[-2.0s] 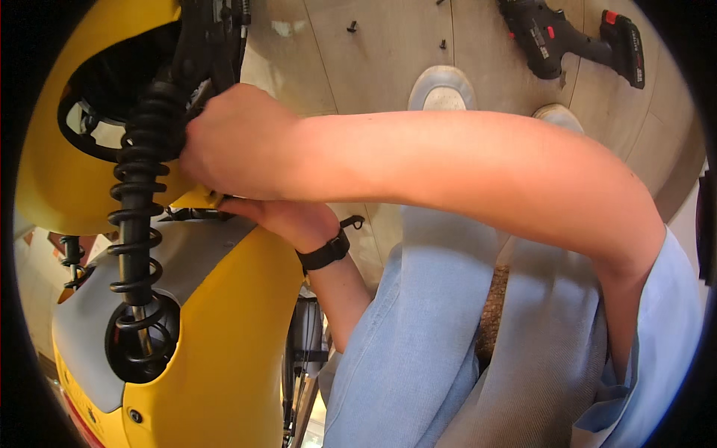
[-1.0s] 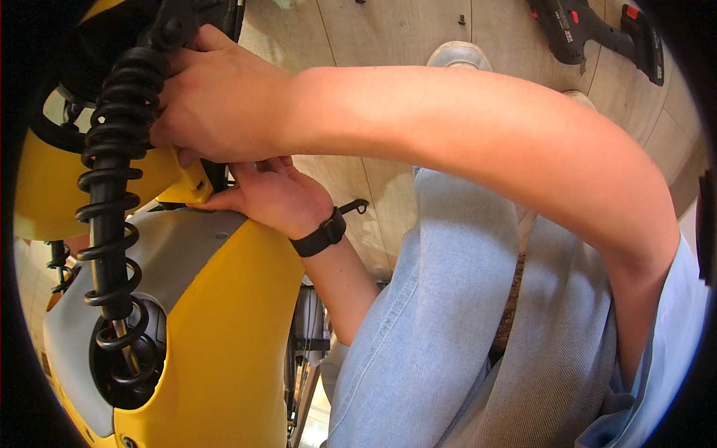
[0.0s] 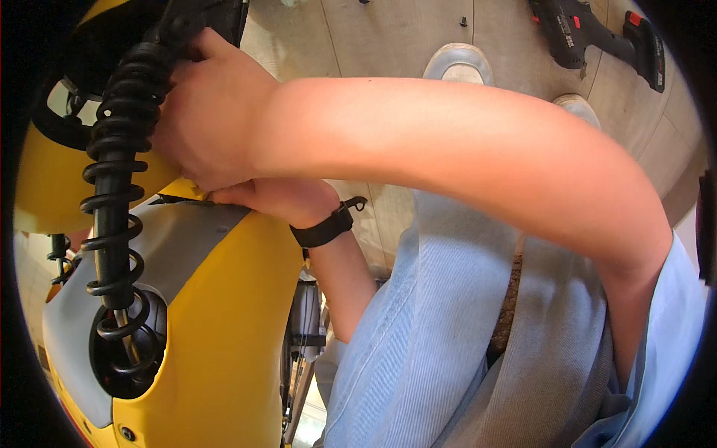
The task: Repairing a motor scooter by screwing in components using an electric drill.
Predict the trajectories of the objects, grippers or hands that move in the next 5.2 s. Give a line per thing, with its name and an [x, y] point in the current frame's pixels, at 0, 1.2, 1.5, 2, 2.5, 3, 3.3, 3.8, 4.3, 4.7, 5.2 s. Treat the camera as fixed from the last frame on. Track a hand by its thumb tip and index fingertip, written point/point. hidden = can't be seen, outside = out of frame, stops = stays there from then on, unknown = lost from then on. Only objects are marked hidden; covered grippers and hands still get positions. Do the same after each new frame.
black and red cordless drill: [585, 30] [585, 30] [585, 30] [585, 30] [585, 30] [585, 30] [585, 30] [585, 30] [576, 24] [583, 47] [600, 150]
small black screw: [464, 22] [464, 22] [464, 22] [464, 22] [464, 22] [464, 22] [464, 22] [464, 22] [464, 22] [458, 14] outside
right hand: [195, 147]/[186, 138] [196, 151]/[190, 137] [200, 146]/[195, 136] [201, 152]/[199, 136] [201, 154]/[198, 138] [201, 152]/[192, 139] [205, 150]/[198, 138] [227, 143]/[213, 130] [612, 48]/outside [591, 56]/[581, 15] [595, 132]/[587, 100]

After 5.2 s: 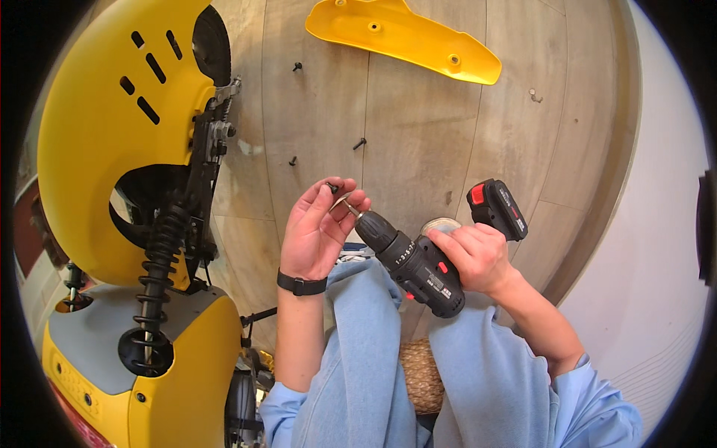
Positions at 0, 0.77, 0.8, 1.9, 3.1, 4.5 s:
black and red cordless drill: [443, 264] [442, 266] [442, 266] [419, 269] [398, 284] [286, 274]
small black screw: [332, 187] [337, 200] [337, 202] [302, 214] [260, 250] [187, 275]
left hand: [320, 187]/[338, 179] [324, 193]/[339, 192] [323, 194]/[338, 193] [260, 237]/[264, 216] [187, 299]/[169, 273] unknown
right hand: [443, 251]/[433, 232] [441, 253]/[431, 232] [440, 253]/[431, 232] [423, 252]/[406, 234] [393, 282]/[374, 261] [290, 261]/[266, 249]

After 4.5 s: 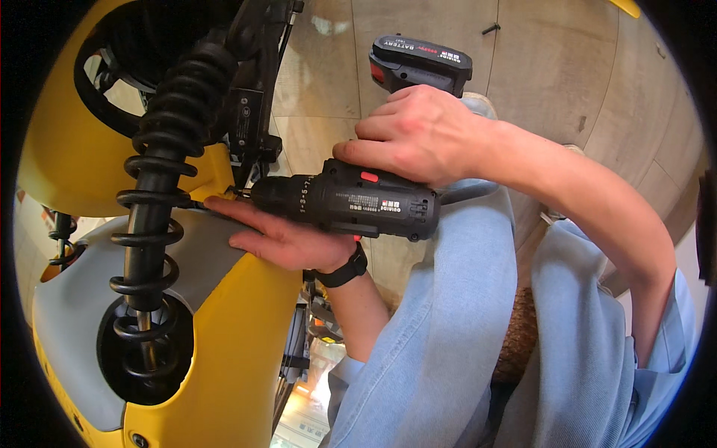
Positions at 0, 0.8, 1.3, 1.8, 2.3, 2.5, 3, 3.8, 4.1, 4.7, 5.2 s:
black and red cordless drill: [379, 183] [371, 180] [369, 177] [370, 178] [369, 181] [369, 180] [369, 178] [368, 184] [368, 188] [368, 195] [365, 205]
right hand: [385, 166]/[352, 148] [374, 166]/[353, 150] [376, 164]/[354, 148] [371, 165]/[353, 153] [376, 169]/[351, 157] [377, 170]/[348, 157] [372, 163]/[347, 152] [371, 166]/[348, 152] [372, 167]/[356, 155] [367, 177]/[349, 160] [369, 182]/[355, 168]

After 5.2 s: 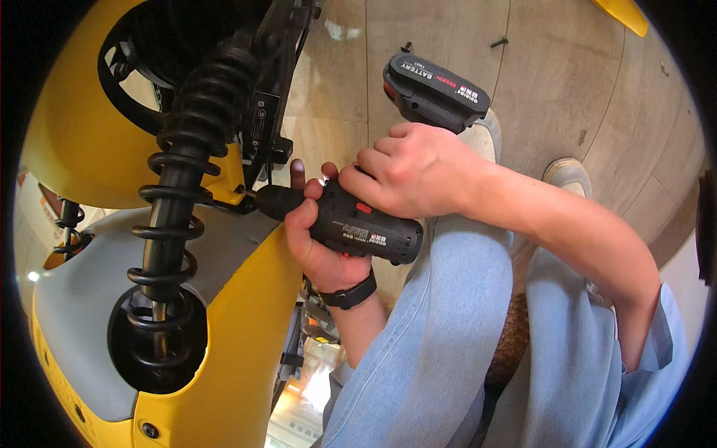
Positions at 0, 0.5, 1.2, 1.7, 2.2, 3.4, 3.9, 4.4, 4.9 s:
left hand: [298, 203]/[305, 183] [299, 197]/[308, 185] [302, 195]/[307, 179] [301, 196]/[302, 169] [304, 196]/[298, 166] [302, 196]/[310, 185] [307, 197]/[302, 167] stops
right hand: [377, 186]/[364, 172] [376, 180]/[363, 167] [376, 186]/[361, 169] [375, 184]/[357, 167] [373, 183]/[353, 162] [372, 191]/[360, 176] [373, 189]/[352, 176] [369, 193]/[342, 183] [370, 196]/[354, 185]

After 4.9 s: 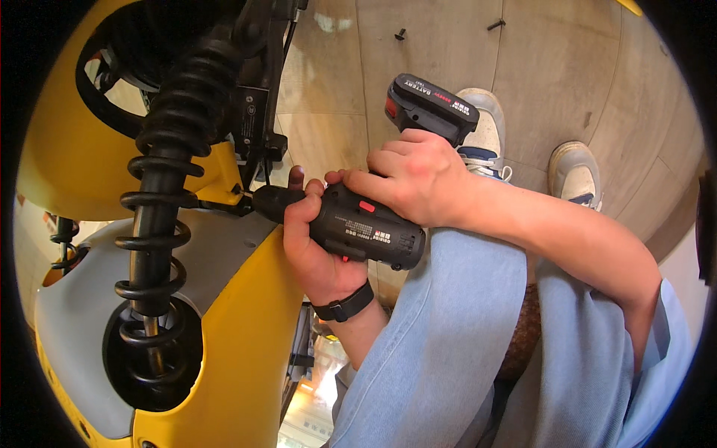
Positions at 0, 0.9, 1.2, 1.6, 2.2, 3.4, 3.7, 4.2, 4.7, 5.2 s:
black and red cordless drill: [373, 209] [373, 206] [373, 204] [375, 197] [390, 191] hidden hidden [598, 247] [506, 353] [501, 333]
left hand: [309, 200]/[301, 169] [308, 197]/[303, 176] [308, 195]/[300, 173] [309, 191]/[302, 171] [255, 202]/[283, 166] [384, 367]/[378, 357] [343, 387]/[347, 381] outside/[384, 264] outside/[223, 233] outside/[223, 222]
right hand: [374, 192]/[357, 181] [374, 192]/[354, 182] [375, 189]/[356, 178] [375, 182]/[354, 171] [393, 176]/[378, 164] unknown

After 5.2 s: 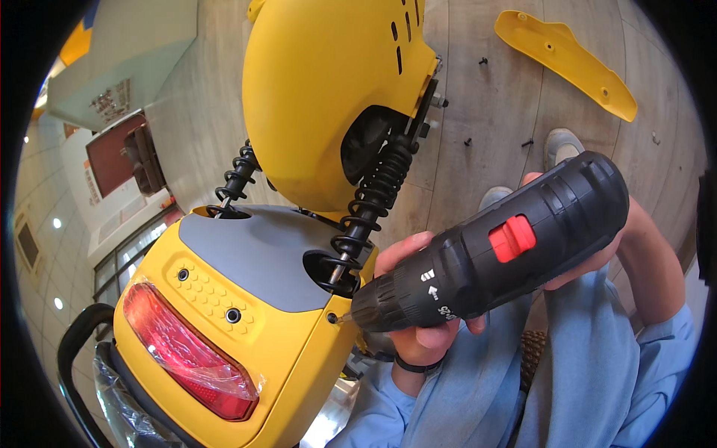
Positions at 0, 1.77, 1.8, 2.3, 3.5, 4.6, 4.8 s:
black and red cordless drill: [499, 249] [694, 294] [691, 281] hidden hidden [652, 284] [661, 316]
left hand: [421, 343]/[414, 225] outside outside outside outside [415, 401]/[415, 402] [412, 426]/[412, 419]
right hand: [533, 282]/[521, 265] [678, 318]/[685, 290] [674, 308]/[679, 285] [654, 295]/[656, 281] unknown

